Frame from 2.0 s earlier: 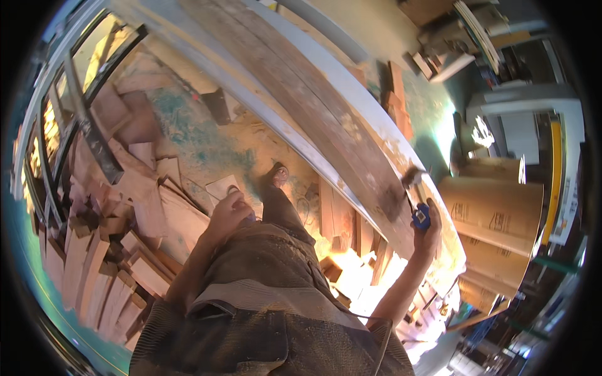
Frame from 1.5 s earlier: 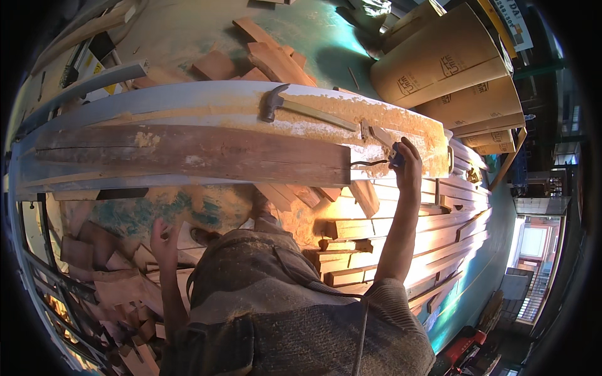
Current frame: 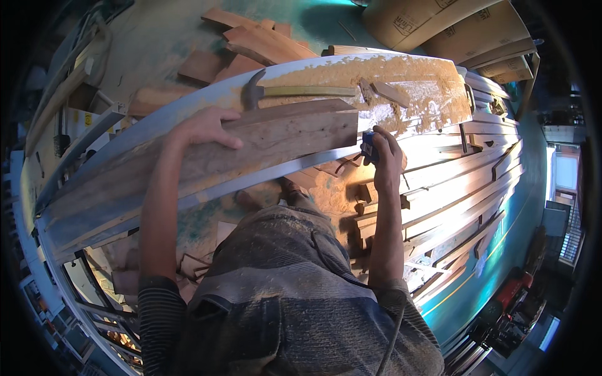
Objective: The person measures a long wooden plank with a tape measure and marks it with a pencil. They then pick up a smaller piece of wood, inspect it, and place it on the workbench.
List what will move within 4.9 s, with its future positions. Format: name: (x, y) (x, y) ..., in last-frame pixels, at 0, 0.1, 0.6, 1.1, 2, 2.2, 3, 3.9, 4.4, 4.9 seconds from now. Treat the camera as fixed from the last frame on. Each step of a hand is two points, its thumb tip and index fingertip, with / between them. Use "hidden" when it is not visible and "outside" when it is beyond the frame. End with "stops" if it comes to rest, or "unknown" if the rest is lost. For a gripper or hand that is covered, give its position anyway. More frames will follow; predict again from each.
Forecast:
blue tape measure: (369, 147) (362, 135) (341, 156) (335, 193) (413, 154) hidden hidden (404, 87) stops
long thick wooden beam: (193, 158) (194, 154) (197, 152) (205, 152) (161, 167) (144, 177) (156, 172) (171, 179) (191, 173) (186, 174)
left hand: (236, 149)/(236, 119) (236, 147)/(237, 118) (235, 145)/(240, 119) (232, 145)/(241, 117) (246, 155)/(243, 122) (251, 159)/(246, 127) (255, 174)/(254, 144) (218, 191)/(205, 153) (216, 192)/(205, 154) (207, 197)/(194, 156)
right hand: (379, 136)/(374, 128) (362, 123)/(364, 115) (330, 153)/(339, 144) (322, 191)/(334, 179) (418, 135)/(420, 132) (421, 110)/(423, 107) (399, 82)/(407, 75) (372, 118)/(374, 113) (403, 96)/(415, 83) (403, 88)/(408, 81)

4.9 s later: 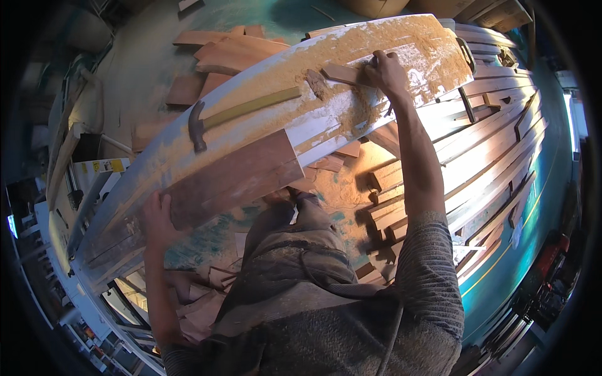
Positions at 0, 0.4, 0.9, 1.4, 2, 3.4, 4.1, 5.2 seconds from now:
blue tape measure: (374, 63) (361, 179) (309, 253) (351, 232) (350, 236) (400, 68) (374, 32) (374, 32)
long thick wooden beam: (174, 209) (196, 194) (196, 194) (196, 194) (196, 194) (162, 214) (164, 213) (164, 233)
left hand: (188, 231)/(168, 198) (239, 216)/(235, 193) (289, 234)/(288, 232) (287, 123)/(275, 124) (282, 132)/(273, 130) (236, 209)/(225, 164) (237, 206)/(230, 172) (245, 218)/(243, 211)
right hand: (370, 65)/(375, 54) (382, 176)/(372, 161) (293, 261)/(300, 232) (337, 233)/(336, 228) (336, 237)/(335, 232) (390, 57)/(399, 57) (313, 179)/(276, 124) (301, 191)/(302, 129)

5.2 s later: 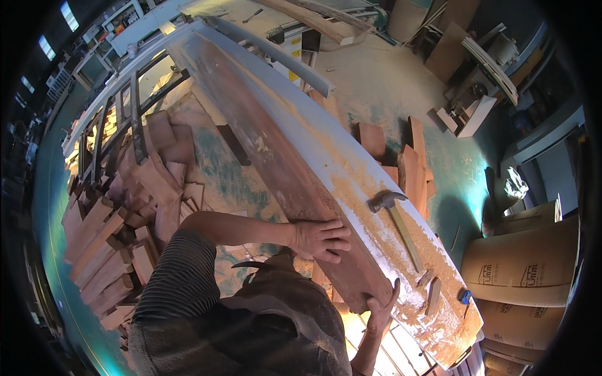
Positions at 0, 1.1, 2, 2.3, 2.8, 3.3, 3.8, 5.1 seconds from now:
long thick wooden beam: (273, 160) (281, 148) (264, 141) (268, 138) (263, 133) (254, 145) (251, 151) (285, 154)
left hand: (323, 257)/(333, 256) (343, 231)/(354, 202) (335, 223)/(365, 203) (340, 224)/(368, 204) (344, 228)/(363, 214) (335, 235)/(349, 225) (329, 237)/(342, 231) (325, 275)/(316, 264)
right hand: (370, 302)/(398, 281) (383, 282)/(412, 254) (380, 266)/(403, 238) (382, 267)/(406, 239) (380, 273)/(407, 250) (375, 278)/(395, 262) (379, 278)/(386, 269) (385, 268)/(405, 231)

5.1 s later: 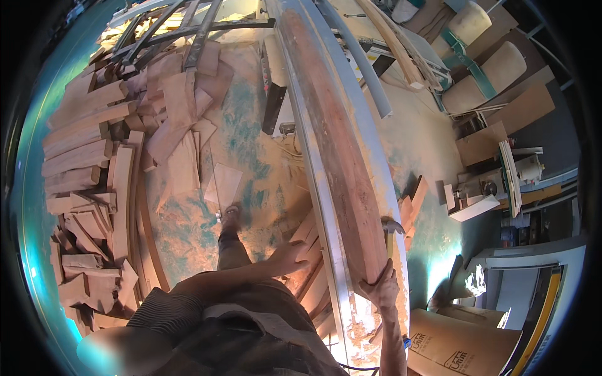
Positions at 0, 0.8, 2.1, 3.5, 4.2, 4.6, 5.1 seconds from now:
long thick wooden beam: (339, 141) (295, 164) (250, 164) (313, 155) (320, 181) (323, 191) (324, 184)
left hand: (308, 264)/(304, 250) (270, 256)/(296, 261) (184, 253)/(230, 228) (306, 305)/(327, 276) (306, 293)/(301, 258) (317, 288)/(310, 264) (293, 260)/(306, 263)
right hand: (362, 283)/(393, 260) (309, 303)/(304, 284) outside/(326, 267) (321, 326)/(339, 301) (305, 314)/(295, 293) (315, 309)/(301, 288) (339, 301)/(321, 286)

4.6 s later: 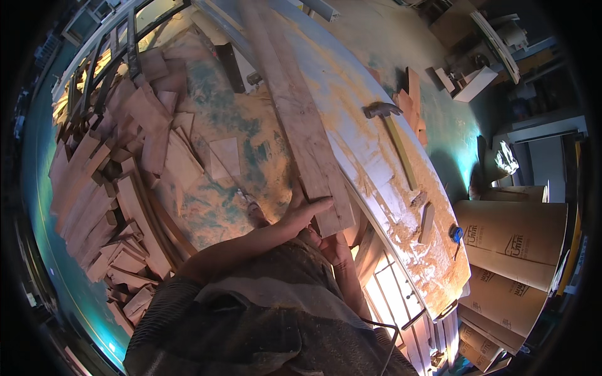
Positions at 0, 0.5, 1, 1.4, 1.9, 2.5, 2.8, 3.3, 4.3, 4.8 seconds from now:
long thick wooden beam: (293, 103) (295, 99) (284, 93) (239, 68) (189, 8) (150, 12) (151, 18) (170, 18) (153, 28) (262, 81)
left hand: (330, 199)/(316, 179) (300, 184)/(317, 183) (285, 202)/(308, 200) (245, 208)/(255, 166) (131, 190)/(187, 117) (102, 185)/(151, 122) (83, 195)/(115, 136) (77, 191)/(111, 133) (86, 186)/(118, 133) (234, 197)/(273, 170)
right hand: (342, 224)/(323, 211) (365, 208)/(343, 201) (336, 216)/(333, 202) (309, 255)/(317, 152) (280, 226)/(308, 91) (229, 230)/(260, 91) (192, 253)/(210, 105) (190, 268)/(213, 103) (190, 254)/(212, 103) (301, 246)/(325, 169)

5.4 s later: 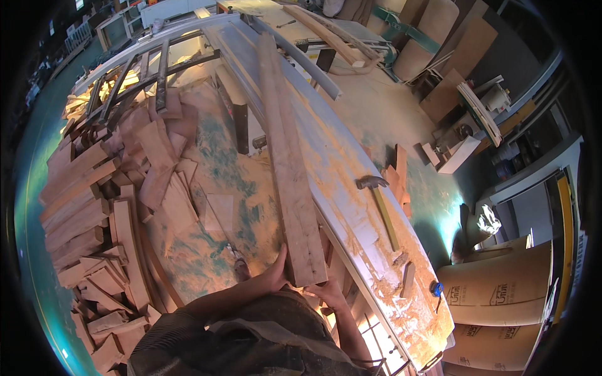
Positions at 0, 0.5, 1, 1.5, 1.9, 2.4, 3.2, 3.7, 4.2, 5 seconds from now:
long thick wooden beam: (287, 155) (288, 152) (288, 158) (291, 180) (291, 172) (287, 157) (287, 150) stops
left hand: (284, 245)/(303, 250) (287, 248)/(306, 252) (285, 248)/(305, 256) (294, 239)/(297, 234) (299, 243)/(293, 233) (299, 243)/(295, 232) (299, 243)/(301, 232) (299, 243)/(296, 233) (297, 244)/(297, 232) (307, 242)/(301, 231)
right hand: (304, 291)/(311, 268) (309, 290)/(315, 268) (311, 289)/(314, 269) (308, 291)/(317, 266) (308, 291)/(317, 266) (309, 290)/(316, 265) (311, 287)/(314, 273) (311, 288)/(314, 271) (311, 288)/(314, 269) (324, 283)/(323, 271)

